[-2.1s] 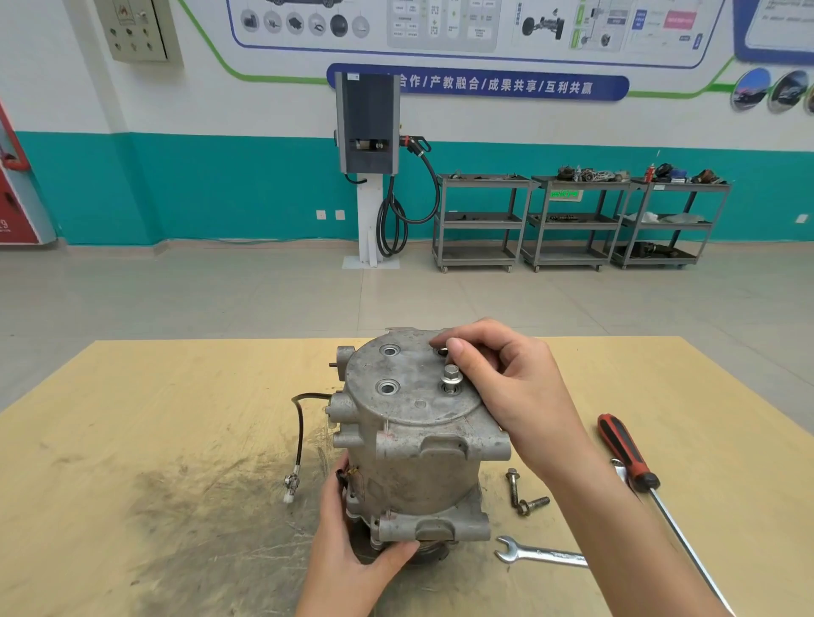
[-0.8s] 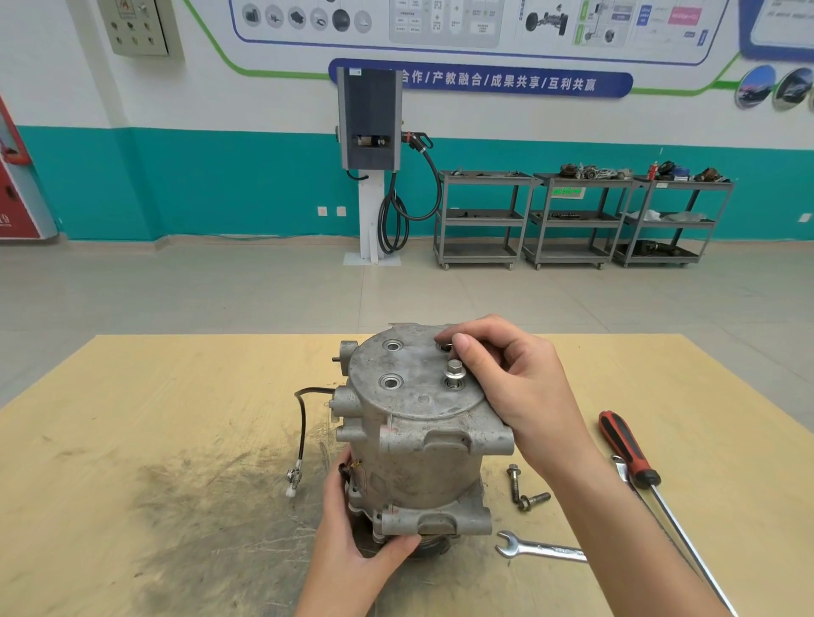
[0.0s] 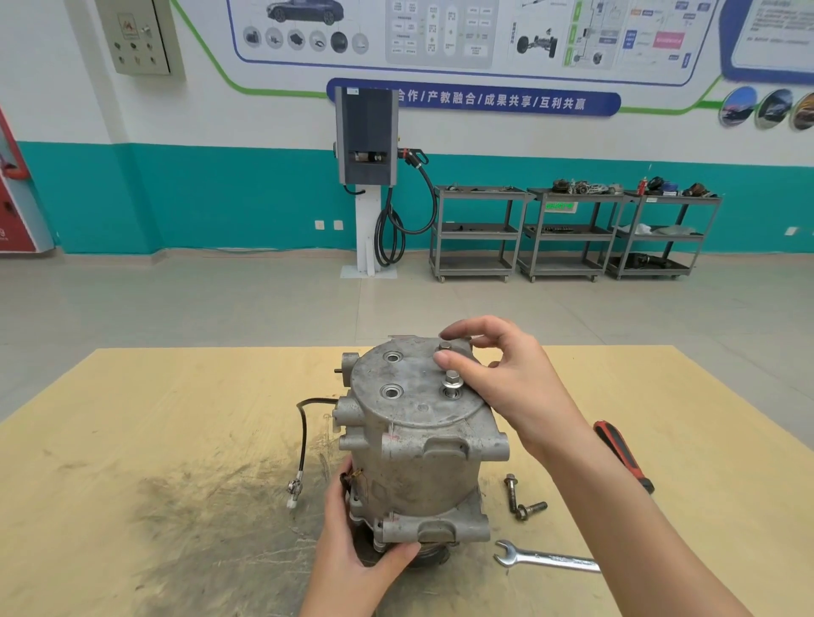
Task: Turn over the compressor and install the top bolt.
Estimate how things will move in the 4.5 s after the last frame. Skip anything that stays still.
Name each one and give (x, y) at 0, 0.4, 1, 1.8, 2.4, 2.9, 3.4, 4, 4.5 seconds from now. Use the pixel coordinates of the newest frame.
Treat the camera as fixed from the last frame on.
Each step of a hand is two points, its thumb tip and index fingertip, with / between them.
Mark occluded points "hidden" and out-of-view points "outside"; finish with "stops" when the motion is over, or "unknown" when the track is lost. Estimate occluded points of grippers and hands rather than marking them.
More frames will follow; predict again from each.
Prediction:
right hand: (431, 354)/(442, 338) (437, 345)/(445, 344) (429, 343)/(436, 340) (433, 350)/(422, 348) (436, 353)/(429, 350) (429, 351)/(441, 351) (439, 348)/(433, 347) (435, 352)/(431, 349) (434, 352)/(423, 350)

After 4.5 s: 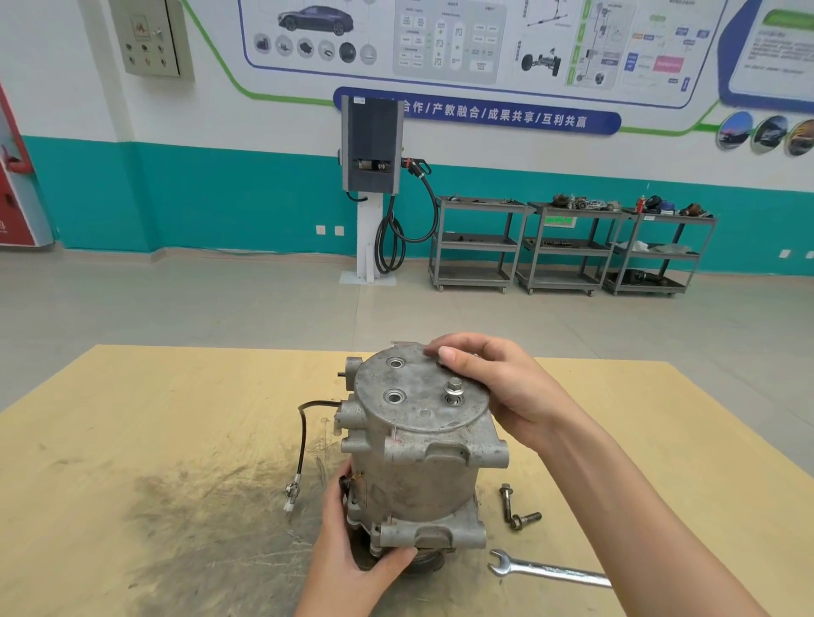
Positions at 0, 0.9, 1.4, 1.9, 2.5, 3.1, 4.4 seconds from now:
right hand: (437, 360)/(426, 357) (425, 362)/(445, 357) (424, 361)/(439, 357) (433, 362)/(444, 360) (438, 362)/(442, 358) (442, 359)/(436, 357) (441, 360)/(446, 362)

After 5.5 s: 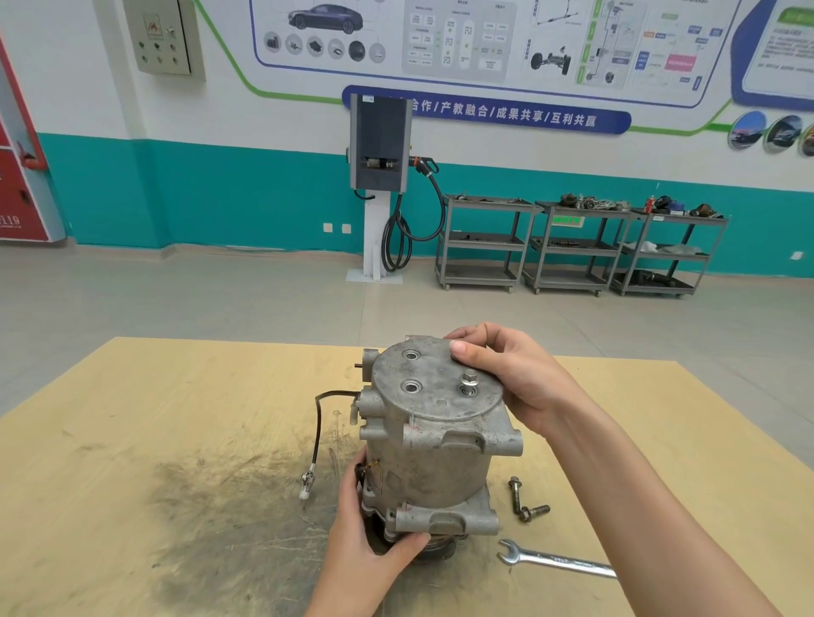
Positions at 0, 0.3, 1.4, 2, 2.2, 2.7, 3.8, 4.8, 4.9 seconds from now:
flanged hex bolt: (534, 513) (534, 513) (534, 513) (534, 513) (534, 513) (526, 510) (416, 335) (412, 346) (412, 346)
right hand: (450, 351)/(460, 353) (458, 349)/(443, 352) (478, 344)/(461, 331) (580, 461)/(566, 457) (545, 520)/(520, 498) (531, 550)/(533, 531) (406, 331)/(394, 330) (467, 381)/(444, 380) (464, 380)/(441, 376)

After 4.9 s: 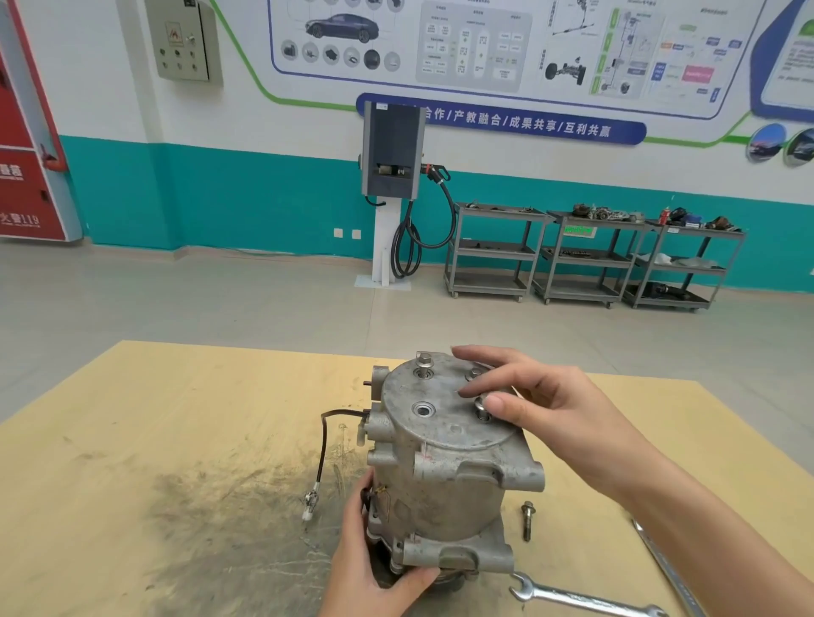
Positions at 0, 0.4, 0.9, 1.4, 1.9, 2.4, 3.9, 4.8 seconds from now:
right hand: (481, 405)/(456, 399) (459, 410)/(472, 404) (456, 410)/(482, 409) (472, 406)/(483, 407) (475, 394)/(476, 401) (462, 406)/(484, 407) (478, 405)/(470, 397) (467, 409)/(479, 412)

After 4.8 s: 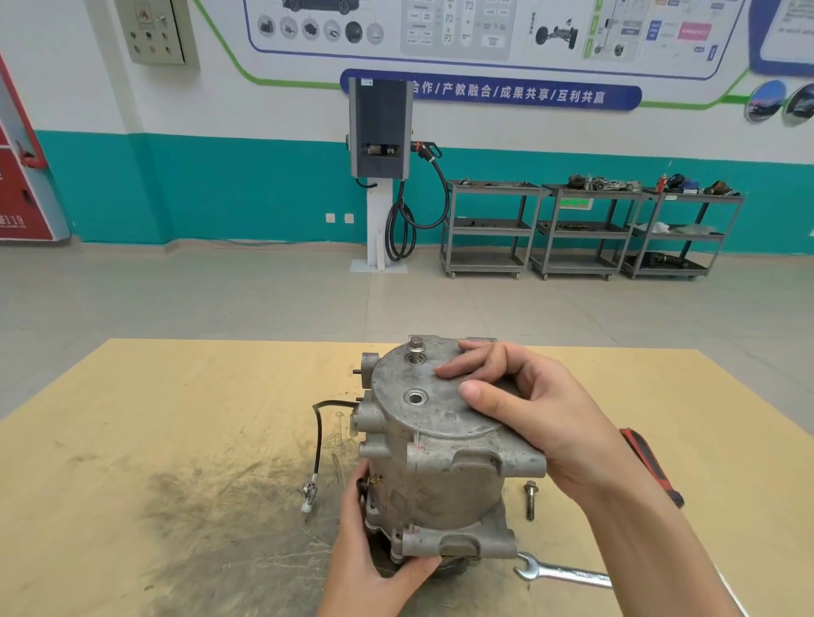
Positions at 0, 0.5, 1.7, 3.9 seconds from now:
left hand: (452, 566)/(379, 458) (449, 553)/(377, 460) (450, 566)/(370, 454) (427, 558)/(364, 487)

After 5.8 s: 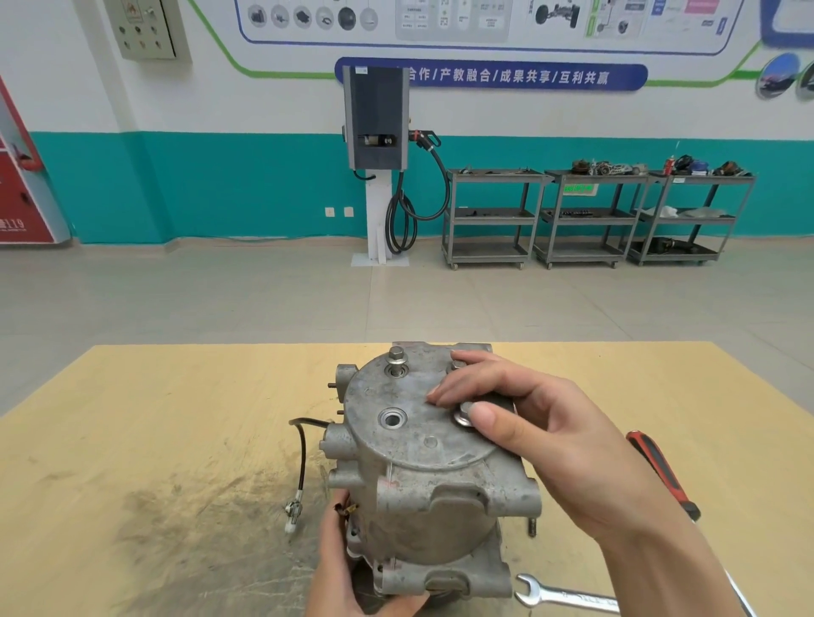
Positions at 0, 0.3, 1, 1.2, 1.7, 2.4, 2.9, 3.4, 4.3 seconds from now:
flanged hex bolt: (533, 525) (533, 525) (533, 525) (527, 504) (422, 388) (322, 431) (302, 439) (340, 421) (343, 455)
right hand: (463, 420)/(444, 417) (448, 421)/(453, 421) (532, 490)/(567, 514) (517, 488)/(544, 498) (510, 331)/(493, 337) (377, 395)/(369, 372) (352, 415)/(371, 397) (361, 408)/(374, 386) (376, 411)/(368, 414)

